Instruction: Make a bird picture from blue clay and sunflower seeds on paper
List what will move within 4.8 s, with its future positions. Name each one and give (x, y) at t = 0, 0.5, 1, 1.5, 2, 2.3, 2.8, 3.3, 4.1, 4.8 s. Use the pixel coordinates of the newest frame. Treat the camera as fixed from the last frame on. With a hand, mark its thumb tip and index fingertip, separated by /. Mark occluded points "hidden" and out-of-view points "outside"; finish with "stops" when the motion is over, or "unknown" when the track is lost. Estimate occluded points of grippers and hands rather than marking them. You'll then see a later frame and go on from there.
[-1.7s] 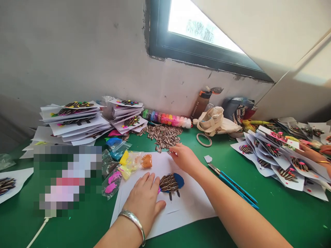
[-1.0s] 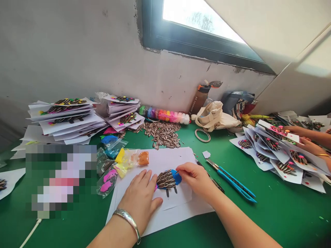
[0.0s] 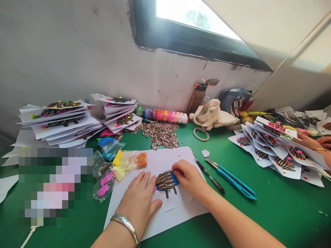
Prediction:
striped sunflower seed: hidden hidden hidden hidden hidden (174, 143) (181, 146) (174, 171) stops
right hand: (178, 172)/(173, 173) (181, 171)/(178, 173) (178, 170)/(175, 174) (178, 150)/(173, 153) (181, 139)/(175, 140) (179, 143)/(175, 145) (184, 148)/(180, 149) (181, 172)/(176, 173) (177, 173)/(173, 178) (179, 172)/(176, 178)

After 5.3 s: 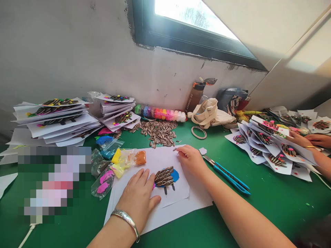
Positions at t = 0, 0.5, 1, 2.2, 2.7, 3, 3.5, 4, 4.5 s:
striped sunflower seed: (175, 149) (178, 156) (174, 172) (174, 172) (173, 173) hidden hidden hidden hidden
striped sunflower seed: hidden hidden hidden hidden hidden hidden hidden (174, 132) (179, 152)
right hand: (181, 153)/(175, 154) (182, 158)/(177, 159) (180, 173)/(174, 173) (180, 173)/(176, 176) (179, 174)/(175, 179) (182, 164)/(177, 166) (178, 137)/(173, 137) (175, 133)/(172, 134) (180, 152)/(177, 153)

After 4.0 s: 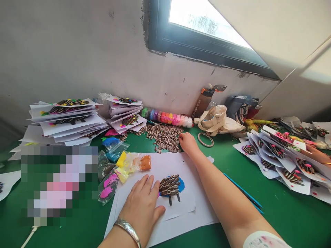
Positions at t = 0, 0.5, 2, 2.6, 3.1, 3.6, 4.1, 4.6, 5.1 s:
striped sunflower seed: (180, 137) (186, 159) (179, 183) (181, 185) (179, 184) hidden hidden hidden hidden
right hand: (181, 138)/(178, 139) (187, 160)/(184, 160) (186, 185)/(180, 188) (188, 185)/(184, 189) (185, 185)/(182, 191) (190, 175)/(185, 176) (182, 158)/(179, 161) (185, 155)/(181, 158) (184, 168)/(180, 166)

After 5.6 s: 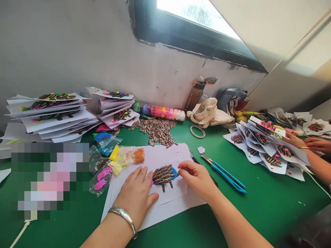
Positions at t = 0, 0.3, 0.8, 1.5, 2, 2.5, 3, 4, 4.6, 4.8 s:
right hand: (181, 171)/(178, 172) (179, 172)/(175, 175) (178, 175)/(177, 180) (178, 175)/(175, 178) (179, 175)/(177, 179) (178, 177)/(176, 183) (181, 178)/(177, 181) (180, 176)/(176, 179) (170, 146)/(167, 150) (170, 149)/(168, 152)

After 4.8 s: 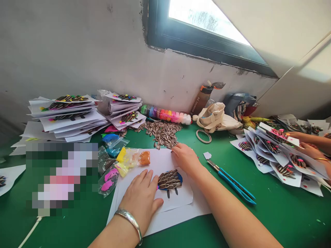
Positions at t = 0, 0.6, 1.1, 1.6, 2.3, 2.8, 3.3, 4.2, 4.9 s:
striped sunflower seed: hidden hidden (163, 147) (180, 171) (177, 171) (179, 172) (177, 172) stops
right hand: (176, 153)/(174, 156) (168, 146)/(165, 148) (170, 149)/(167, 152) (185, 170)/(182, 172) (183, 171)/(180, 175) (185, 171)/(182, 174) (182, 173)/(179, 176) (178, 173)/(176, 176) (179, 168)/(176, 171)

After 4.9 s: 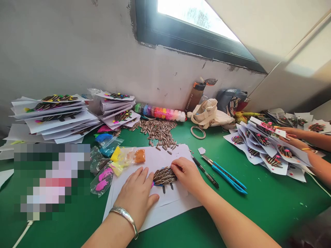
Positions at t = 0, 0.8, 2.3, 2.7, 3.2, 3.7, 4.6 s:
striped sunflower seed: hidden hidden hidden hidden (155, 147) (175, 161) (179, 176)
right hand: (174, 164)/(171, 168) (183, 170)/(178, 171) (181, 173)/(179, 177) (181, 173)/(178, 176) (159, 150)/(157, 152) (179, 160)/(174, 160) (186, 175)/(181, 178)

